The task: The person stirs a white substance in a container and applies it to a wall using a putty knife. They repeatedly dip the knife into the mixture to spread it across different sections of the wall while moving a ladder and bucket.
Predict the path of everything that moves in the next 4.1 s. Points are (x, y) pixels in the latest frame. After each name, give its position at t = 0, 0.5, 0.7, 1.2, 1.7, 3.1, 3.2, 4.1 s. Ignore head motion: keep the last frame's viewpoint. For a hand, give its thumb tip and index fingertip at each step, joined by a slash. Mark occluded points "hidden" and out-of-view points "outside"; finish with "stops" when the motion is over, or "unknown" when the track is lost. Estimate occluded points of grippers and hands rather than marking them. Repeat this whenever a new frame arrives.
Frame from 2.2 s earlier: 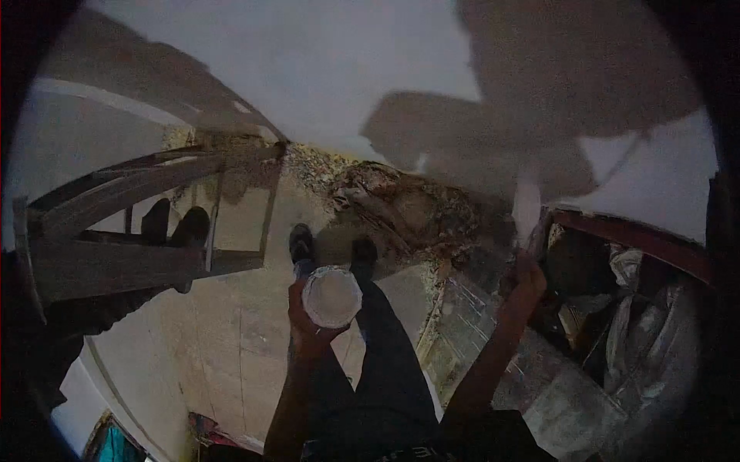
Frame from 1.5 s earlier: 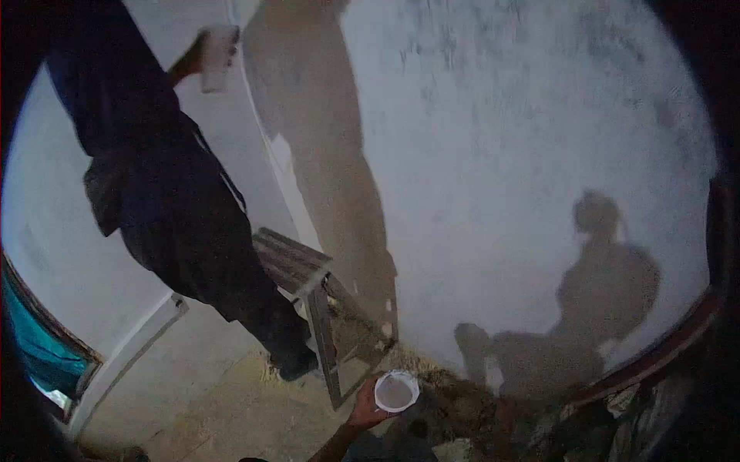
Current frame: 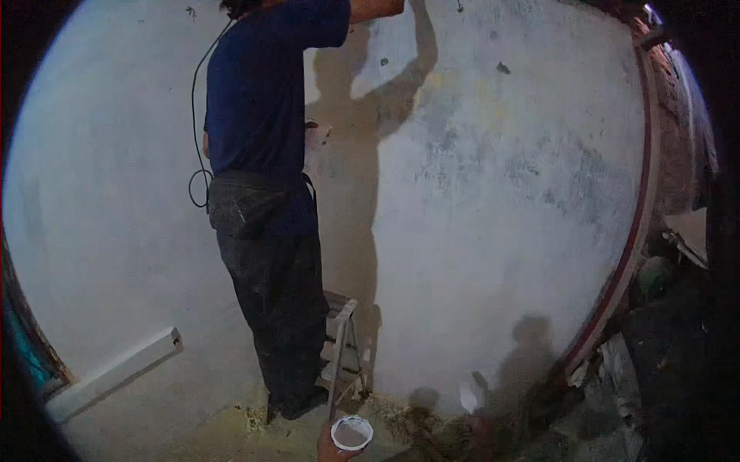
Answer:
plastic cup of white paint: (351, 434) (329, 442) (341, 437) (419, 357) (420, 355) (420, 337) (417, 340) (406, 347)
paint-covered flat brush: (469, 400) (452, 377) (461, 359) (518, 266) (490, 326) (519, 232) (507, 252) (492, 297)
left hand: (369, 438)/(344, 413) (348, 450)/(321, 429) (358, 445)/(335, 425) (429, 365)/(415, 350) (427, 361)/(417, 348) (427, 345)/(419, 327) (423, 347)/(415, 333) (412, 355)/(402, 338)
right hand: (471, 402)/(475, 401) (457, 389)/(459, 391) (465, 373)/(463, 376) (519, 281)/(517, 284) (491, 337)/(487, 341) (522, 246)/(518, 251) (509, 266)/(505, 272) (494, 308)/(489, 312)

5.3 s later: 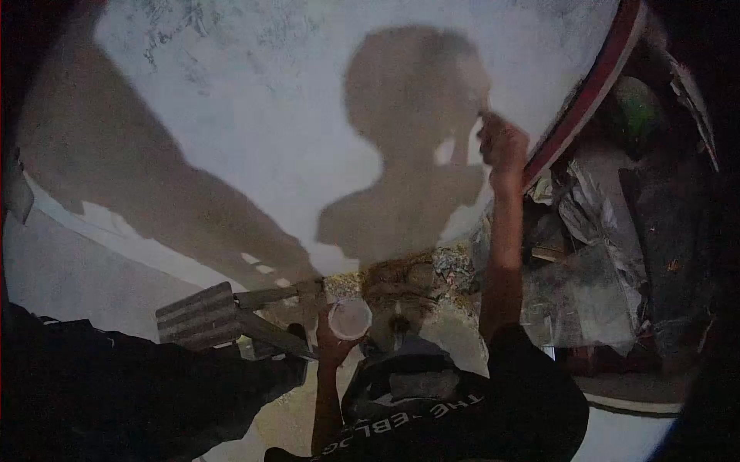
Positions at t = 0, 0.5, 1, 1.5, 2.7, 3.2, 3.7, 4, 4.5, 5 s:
plastic cup of white paint: (349, 319) (341, 324) (343, 330) (361, 348) (415, 303) (404, 295) (391, 314) (419, 316) (400, 322) (388, 340)
paint-covered flat brush: (474, 83) (412, 238) (421, 231) (477, 170) (535, 33) (473, 162) (475, 285) (459, 300) (413, 318) (398, 335)
left hand: (368, 328)/(338, 302) (357, 335)/(327, 310) (356, 342)/(324, 312) (384, 354)/(350, 330) (431, 303)/(391, 293) (419, 307)/(376, 291) (416, 312)/(362, 317) (438, 315)/(397, 318) (422, 318)/(376, 322) (412, 338)/(361, 342)
right hand: (491, 111)/(480, 112) (434, 244)/(425, 244) (439, 255)/(434, 257) (488, 197)/(479, 198) (539, 53)/(538, 45) (498, 176)/(496, 171) (518, 268)/(503, 259) (487, 290)/(472, 278) (466, 176)/(447, 156) (512, 175)/(490, 148)

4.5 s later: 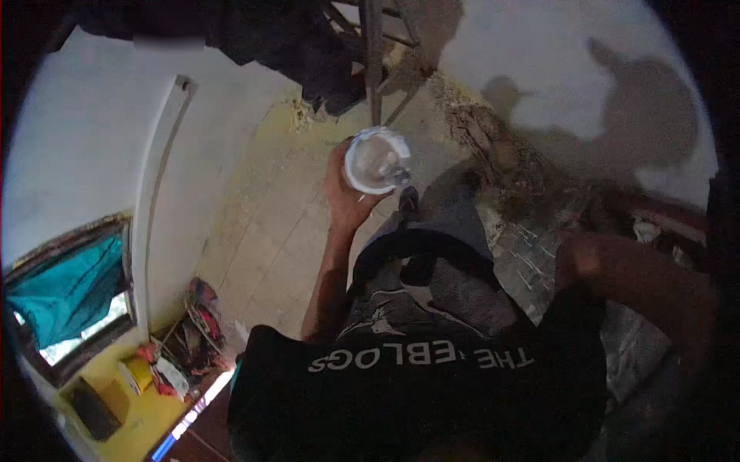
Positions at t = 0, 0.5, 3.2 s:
plastic cup of white paint: (376, 161) (347, 162) hidden
paint-covered flat brush: (391, 171) (360, 169) hidden
left hand: (398, 182)/(358, 137) (366, 185)/(324, 138) unknown
right hand: (599, 116)/(603, 71) (652, 199)/(668, 130) unknown

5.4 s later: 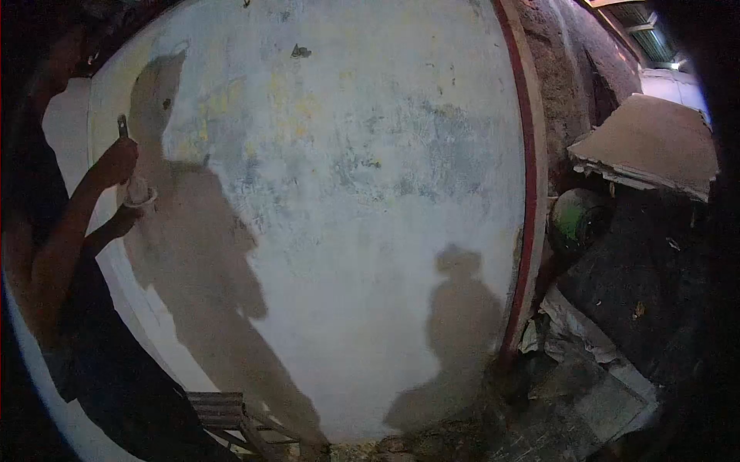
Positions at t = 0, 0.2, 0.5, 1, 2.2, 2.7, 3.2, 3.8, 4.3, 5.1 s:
plastic cup of white paint: hidden hidden (397, 435) (396, 375) (369, 406) (359, 395) (388, 400) (412, 447) outside outside
paint-covered flat brush: hidden outside (409, 439) (422, 373) (413, 359) (418, 284) (442, 339) (407, 325) (422, 318) (446, 358)
right hand: (432, 432)/(434, 425) (420, 450)/(422, 444) (424, 447)/(427, 444) (445, 386)/(450, 380) (419, 374)/(425, 377) (424, 312)/(431, 314) (450, 358)/(458, 360) (415, 345)/(421, 346) (429, 332)/(436, 332) (450, 361)/(457, 360)

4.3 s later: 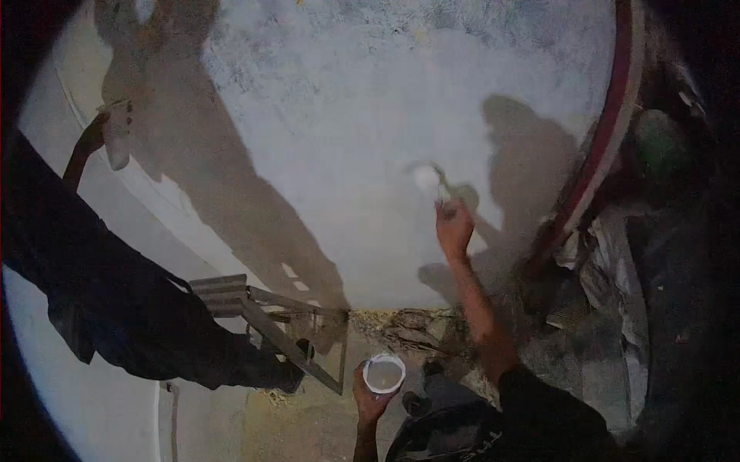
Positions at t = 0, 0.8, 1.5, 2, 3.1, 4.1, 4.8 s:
plastic cup of white paint: (384, 373) (375, 393) (391, 379) (390, 367) (399, 361) (384, 365) (370, 369)
paint-covered flat brush: (431, 185) (458, 235) (478, 220) (560, 44) (547, 202) (563, 110) (420, 212)
left hand: (397, 380)/(372, 359) (392, 400)/(362, 382) (411, 385)/(381, 363) (409, 376)/(384, 355) (408, 365)/(394, 346) (400, 373)/(379, 352) (386, 371)/(353, 363)
right hand: (438, 204)/(448, 204) (462, 241)/(470, 241) (486, 228)/(493, 226) (574, 79)/(580, 88) (564, 194)/(573, 192) (575, 143)/(582, 145) (451, 234)/(455, 222)

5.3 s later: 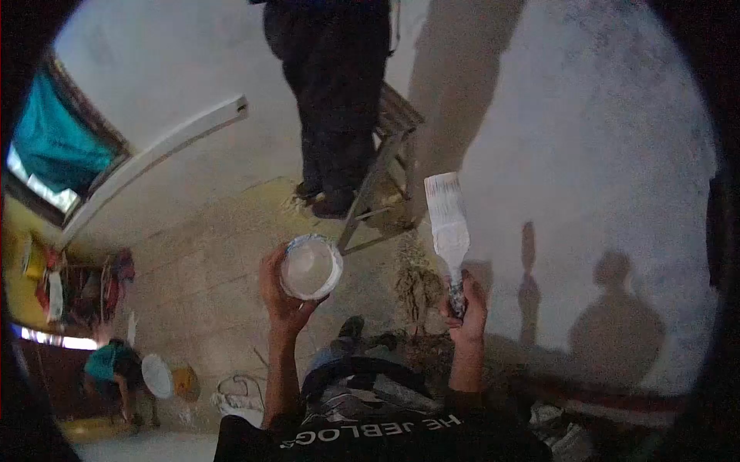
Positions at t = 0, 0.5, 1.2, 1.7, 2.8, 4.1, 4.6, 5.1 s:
plastic cup of white paint: (311, 267) (311, 280) (321, 243) (396, 219) (484, 227) (433, 253) (420, 249) (439, 270)
paint-covered flat brush: (450, 239) (398, 286) (325, 265) (411, 251) (497, 271) (678, 310) hidden (645, 326)
left hand: (332, 285)/(290, 246) (325, 284)/(273, 262) (343, 249)/(304, 228) (409, 234)/(382, 195) (485, 253)/(487, 208) (432, 270)/(433, 233) (420, 252)/(421, 233) (436, 287)/(446, 253)
right hand: (473, 276)/(456, 268) (453, 304)/(454, 283) (351, 298)/(346, 278) (451, 300)/(452, 276) (500, 314)/(497, 306) (671, 339)/(682, 331) unknown

